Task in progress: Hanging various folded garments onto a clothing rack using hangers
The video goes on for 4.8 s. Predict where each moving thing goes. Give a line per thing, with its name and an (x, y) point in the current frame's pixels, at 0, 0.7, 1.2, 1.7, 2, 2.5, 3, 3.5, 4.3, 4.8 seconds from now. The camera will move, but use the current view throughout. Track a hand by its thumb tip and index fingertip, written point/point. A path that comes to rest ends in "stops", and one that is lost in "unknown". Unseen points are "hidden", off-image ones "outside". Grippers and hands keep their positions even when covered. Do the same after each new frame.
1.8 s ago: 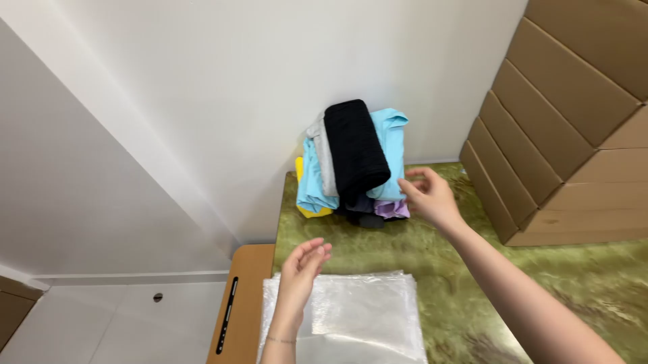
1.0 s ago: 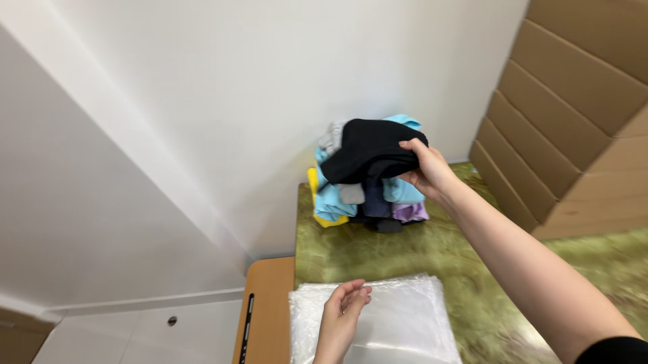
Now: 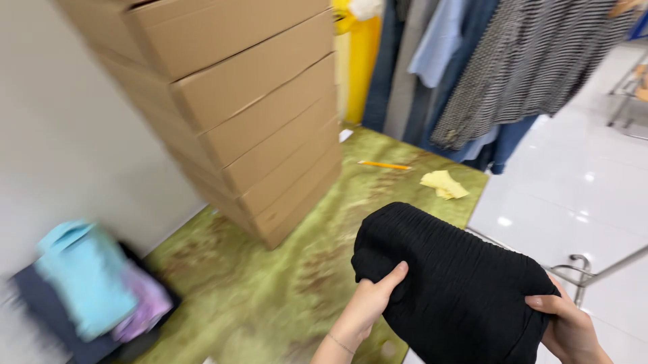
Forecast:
black drawstring pants: (454, 285) (626, 226) (631, 260) (608, 252) (623, 259) outside (646, 216) outside outside (549, 99)
left hand: (405, 265)/(401, 261) outside outside (587, 192)/(605, 235) outside (634, 278)/(633, 283) (606, 213)/(616, 200) outside (618, 133)/(626, 123) (537, 72)/(539, 74)
right hand: (532, 301)/(513, 273) outside (595, 287)/(582, 291) (592, 296)/(567, 254) (591, 289)/(585, 278) outside/(637, 237) outside/(646, 220) outside outside outside

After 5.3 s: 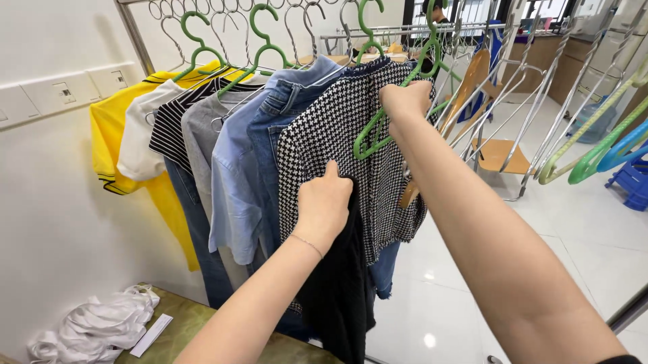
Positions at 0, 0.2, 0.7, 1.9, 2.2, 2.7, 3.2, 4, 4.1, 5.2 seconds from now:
black drawstring pants: (339, 283) (329, 280) (346, 275) (385, 308) (388, 335) (380, 317) outside (340, 250) (319, 268) (369, 202)
green plastic hanger: (403, 99) (412, 90) (424, 190) (521, 327) (547, 338) (500, 248) (473, 323) (323, 181) (322, 132) (378, 54)
left hand: (333, 195)/(341, 196) (325, 195)/(332, 194) (333, 197)/(341, 191) (414, 263)/(417, 218) (419, 287)/(394, 275) (385, 238)/(362, 236) (387, 288)/(376, 272) (347, 229)/(338, 209) (341, 236)/(336, 217) (318, 232)/(318, 222)
right hand: (383, 101)/(407, 89) (399, 94)/(412, 75) (427, 245)/(422, 208) outside/(480, 339) outside/(533, 360) outside outside (309, 252)/(314, 216) (285, 191)/(298, 170) (308, 179)/(305, 144)

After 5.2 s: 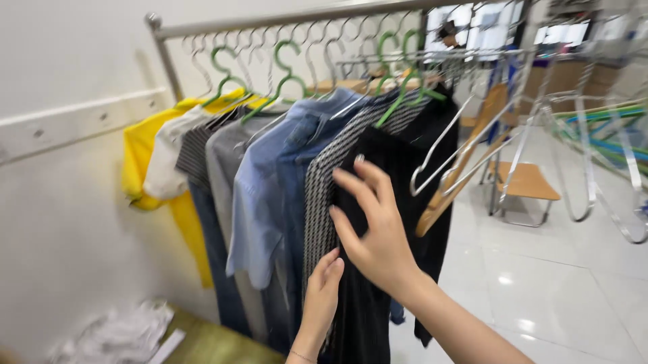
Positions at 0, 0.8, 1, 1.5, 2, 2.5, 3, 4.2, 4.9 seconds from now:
left hand: (340, 261)/(339, 249) outside outside unknown
right hand: (336, 210)/(334, 175) (369, 351)/(357, 346) outside outside unknown

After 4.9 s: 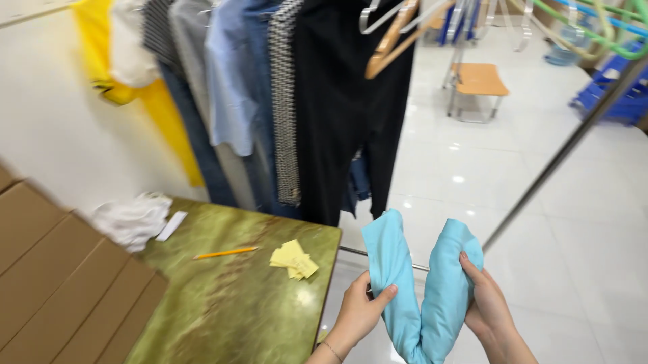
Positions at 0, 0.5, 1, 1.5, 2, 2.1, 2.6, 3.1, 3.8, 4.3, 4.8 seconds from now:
light blue polo shirt: (420, 298) (443, 264) (433, 214) (470, 209) (447, 211) (448, 217) (458, 231) (459, 232) (455, 240) (377, 174) (326, 149)
silver wire hanger: (383, 12) (383, 12) (383, 12) (383, 12) (383, 12) (383, 12) (383, 12) (383, 12) (383, 12) (383, 12) outside
left hand: (394, 287)/(391, 283) (397, 217)/(388, 219) (396, 177)/(388, 179) (446, 197)/(469, 193) (434, 131)/(445, 127) (431, 161)/(430, 134) (464, 227)/(468, 204) (457, 191)/(459, 191) (446, 240)/(426, 192) (365, 138)/(370, 127) (310, 95)/(317, 93)
right hand: (460, 255)/(454, 253) (532, 262)/(534, 278) (536, 211)/(530, 222) (506, 236)/(500, 230) (492, 273)/(496, 283) (515, 254)/(516, 265) (497, 218)/(489, 215) (485, 277)/(480, 278) (436, 204)/(447, 222) (382, 113)/(374, 106) (352, 0)/outside

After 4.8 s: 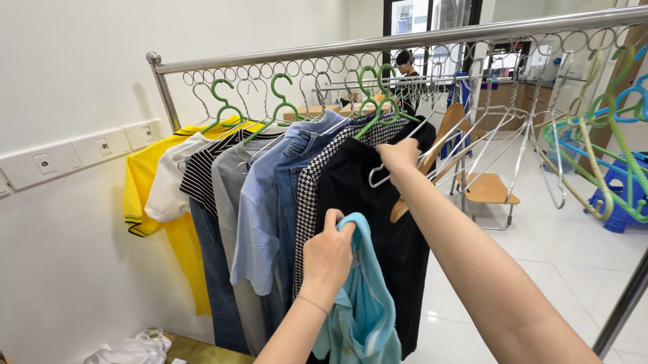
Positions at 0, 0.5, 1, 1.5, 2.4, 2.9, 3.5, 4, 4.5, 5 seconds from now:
light blue polo shirt: (362, 303) (379, 312) (400, 348) (428, 353) outside outside outside outside outside outside
silver wire hanger: (407, 142) (405, 141) (495, 288) (527, 325) outside outside outside outside outside outside
left hand: (342, 236)/(349, 236) (364, 254)/(371, 245) (384, 277)/(386, 267) (421, 298)/(429, 298) outside outside/(456, 360) (440, 340)/(451, 341) (449, 351)/(470, 352) (476, 357)/(497, 361) (406, 328)/(408, 323)
right hand: (376, 147)/(405, 145) (402, 165)/(401, 152) outside/(520, 337) unknown

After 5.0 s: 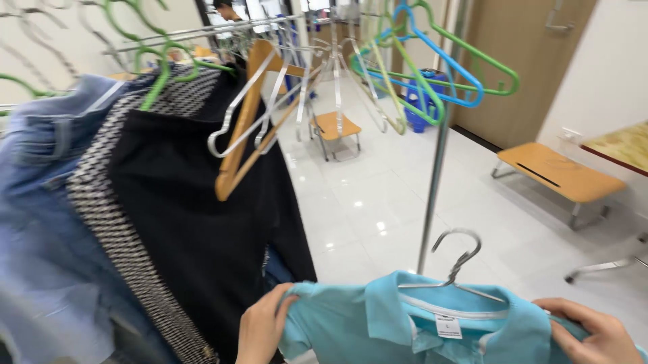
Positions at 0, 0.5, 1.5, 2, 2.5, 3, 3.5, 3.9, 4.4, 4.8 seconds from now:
light blue polo shirt: (425, 329) (315, 299) (240, 250) (216, 150) (239, 169) (235, 166) (235, 166) hidden hidden hidden
silver wire hanger: (453, 285) (321, 255) (207, 180) (178, 36) (205, 63) (200, 58) hidden hidden hidden hidden
wooden hanger: (251, 111) (251, 111) (263, 107) (277, 126) (277, 133) (293, 140) hidden hidden hidden hidden
left hand: (292, 297)/(293, 290) (349, 304)/(336, 293) (204, 240)/(216, 244) (178, 77)/(178, 88) (205, 107)/(203, 98) (184, 255)/(163, 238) outside unknown
right hand: (548, 319)/(536, 312) (385, 318)/(373, 319) (260, 136)/(280, 154) (276, 154)/(294, 166) (280, 159)/(285, 170) (297, 222)/(300, 220) outside outside unknown

